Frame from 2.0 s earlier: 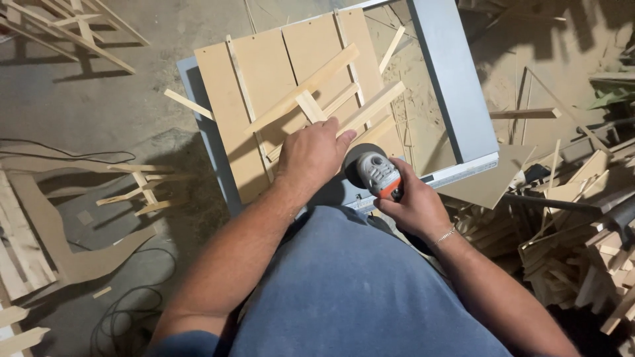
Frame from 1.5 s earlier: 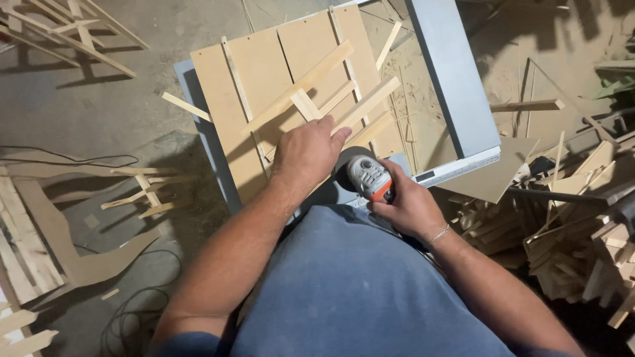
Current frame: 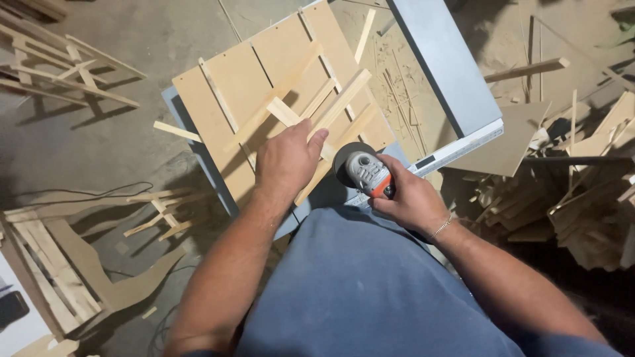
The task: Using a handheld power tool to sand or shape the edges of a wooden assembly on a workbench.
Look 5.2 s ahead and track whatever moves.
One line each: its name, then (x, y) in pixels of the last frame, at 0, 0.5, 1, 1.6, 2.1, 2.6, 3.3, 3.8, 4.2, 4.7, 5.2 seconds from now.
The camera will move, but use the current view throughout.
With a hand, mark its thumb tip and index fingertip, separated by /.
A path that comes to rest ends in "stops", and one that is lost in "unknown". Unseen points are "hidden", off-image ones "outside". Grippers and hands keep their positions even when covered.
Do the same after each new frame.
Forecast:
gray and orange angle grinder: (368, 174) (362, 174) (377, 170) (384, 171) (377, 161) (374, 155) (373, 155) (378, 154) (373, 157) (384, 147) (373, 159)
left hand: (324, 134)/(308, 125) (325, 135)/(309, 125) (324, 133)/(309, 124) (325, 124)/(314, 131) (330, 133)/(317, 125) (332, 132)/(326, 135) (332, 128)/(323, 133) (330, 126)/(322, 132) (330, 127)/(322, 133) stops
right hand: (375, 202)/(379, 156) (371, 200)/(372, 154) (382, 199)/(388, 153) (398, 197)/(390, 153) (396, 184)/(383, 140) (392, 180)/(378, 133) (391, 183)/(378, 135) (396, 182)/(383, 134) (392, 185)/(378, 138) (397, 176)/(390, 127) (388, 189)/(378, 140)

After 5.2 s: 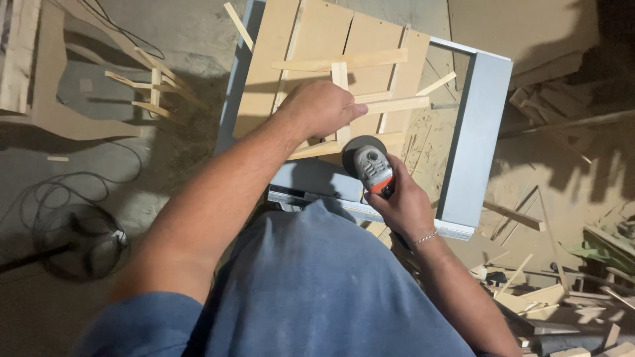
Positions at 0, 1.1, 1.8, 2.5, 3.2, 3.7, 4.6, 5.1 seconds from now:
gray and orange angle grinder: (372, 168) (371, 151) (369, 161) (365, 157) (356, 164) (358, 167) (352, 171) (353, 169)
right hand: (365, 198)/(387, 157) (364, 178)/(386, 140) (363, 191)/(382, 150) (359, 186)/(381, 145) (353, 195)/(372, 152) (355, 196)/(374, 155) (346, 202)/(367, 163) (347, 201)/(368, 160)

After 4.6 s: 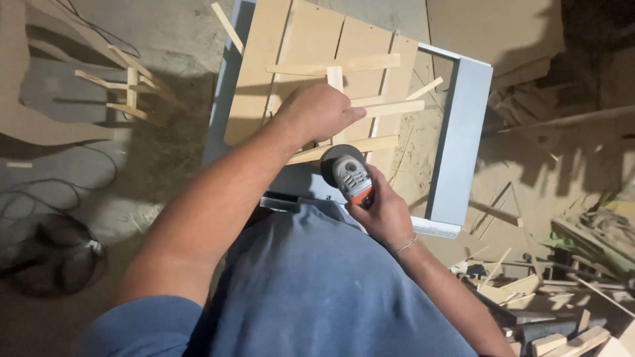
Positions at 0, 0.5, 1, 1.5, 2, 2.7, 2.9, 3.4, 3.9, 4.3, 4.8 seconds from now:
gray and orange angle grinder: (350, 178) (351, 176) (352, 173) (365, 177) (365, 170) (365, 159) (363, 166) (361, 162) (353, 158) (374, 184) (402, 208)
four-legged wooden stand: (337, 105) (340, 107) (345, 105) (344, 105) (343, 103) (344, 102) (343, 101) (342, 102) (341, 102) (341, 104) (331, 80)
left hand: (362, 115)/(346, 117) (361, 113)/(345, 122) (362, 113)/(341, 123) (361, 112)/(342, 121) (360, 112)/(342, 120) (360, 110)/(341, 118) (361, 109)/(337, 122) (360, 111)/(340, 118) (360, 114)/(348, 108) (358, 109)/(346, 112) (342, 48)/(317, 43)
right hand: (346, 208)/(365, 169) (347, 207)/(366, 166) (350, 202)/(368, 162) (359, 206)/(380, 167) (363, 198)/(381, 159) (362, 188)/(380, 149) (361, 196)/(378, 157) (360, 192)/(376, 153) (352, 189)/(368, 149) (370, 213)/(388, 175) (390, 233)/(417, 203)

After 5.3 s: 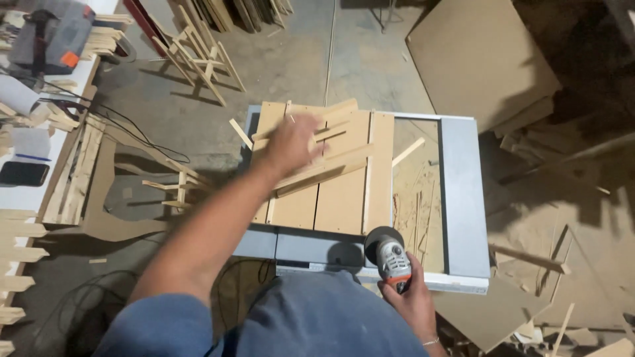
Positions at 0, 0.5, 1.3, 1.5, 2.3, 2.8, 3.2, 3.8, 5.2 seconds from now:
gray and orange angle grinder: (392, 261) (388, 256) (386, 263) (386, 264) (391, 261) (390, 256) (393, 256) (384, 255) (369, 235)
four-legged wooden stand: (312, 147) (311, 152) (315, 154) (315, 155) (315, 153) (314, 151) (315, 153) (328, 186) (327, 184)
left hand: (327, 146)/(318, 126) (321, 167)/(327, 165) (320, 167)/(329, 164) (320, 170)/(319, 173) (310, 168)/(310, 169) (313, 163)/(312, 171) (315, 141)/(302, 129) (333, 204)/(326, 195) (331, 202)/(327, 194)
right hand: (380, 286)/(408, 254) (380, 282)/(403, 248) (378, 289)/(401, 256) (378, 289)/(402, 256) (382, 286)/(405, 254) (380, 282)/(404, 249) (385, 283)/(408, 252) (373, 284)/(400, 249) (367, 263)/(386, 227)

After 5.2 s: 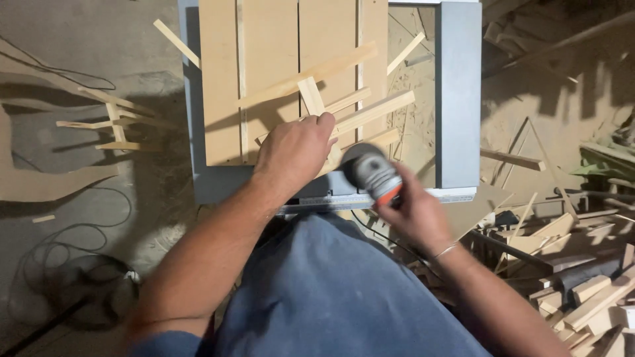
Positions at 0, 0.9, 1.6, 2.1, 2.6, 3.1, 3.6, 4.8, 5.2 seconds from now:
gray and orange angle grinder: (375, 177) (415, 180) (423, 242) (433, 228) (430, 225) (425, 211) (402, 213) (331, 187) (333, 185)
four-legged wooden stand: (320, 119) (308, 113) (296, 100) (293, 106) (298, 82) (304, 105) (297, 113) (302, 117) (303, 115)
left hand: (328, 142)/(322, 133) (317, 117)/(309, 111) (280, 93)/(269, 75) (307, 97)/(369, 111) (280, 49)/(282, 56) (274, 123)/(276, 129) (302, 124)/(297, 103) (298, 141)/(305, 133) (298, 140)/(304, 136)
right hand: (376, 209)/(393, 164) (388, 205)/(438, 170) (405, 260)/(436, 239) (416, 247)/(450, 223) (413, 242)/(442, 219) (408, 232)/(440, 206) (376, 234)/(421, 204) (321, 220)/(347, 176) (322, 218)/(350, 175)

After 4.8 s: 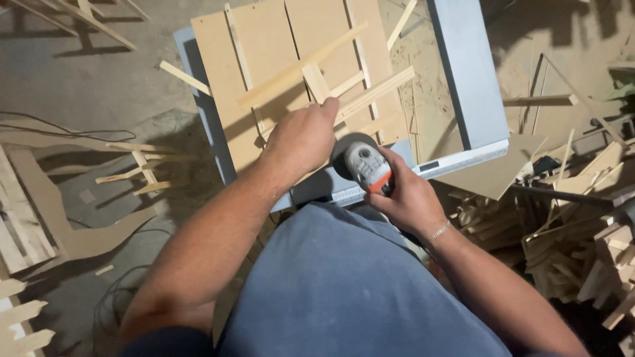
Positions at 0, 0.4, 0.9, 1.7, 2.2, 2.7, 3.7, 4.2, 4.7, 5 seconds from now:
gray and orange angle grinder: (366, 166) (368, 163) (366, 156) (443, 183) (449, 188) (425, 173) (388, 181) (360, 171) (364, 162) (372, 160)
four-legged wooden stand: (322, 104) (324, 102) (324, 100) (308, 75) (304, 88) (319, 101) stops
left hand: (325, 129)/(329, 120) (325, 127)/(329, 123) (323, 129)/(326, 120) (303, 77)/(306, 77) (300, 65)/(273, 61) (339, 101)/(323, 96) (347, 100)/(334, 89) (354, 105)/(340, 99) stops
right hand: (365, 199)/(379, 151) (366, 197)/(381, 149) (369, 188)/(379, 141) (436, 210)/(459, 174) (442, 213)/(468, 178) (419, 206)/(441, 161) (380, 215)/(405, 165) (357, 205)/(376, 156) (358, 196)/(382, 148) (364, 194)/(389, 147)

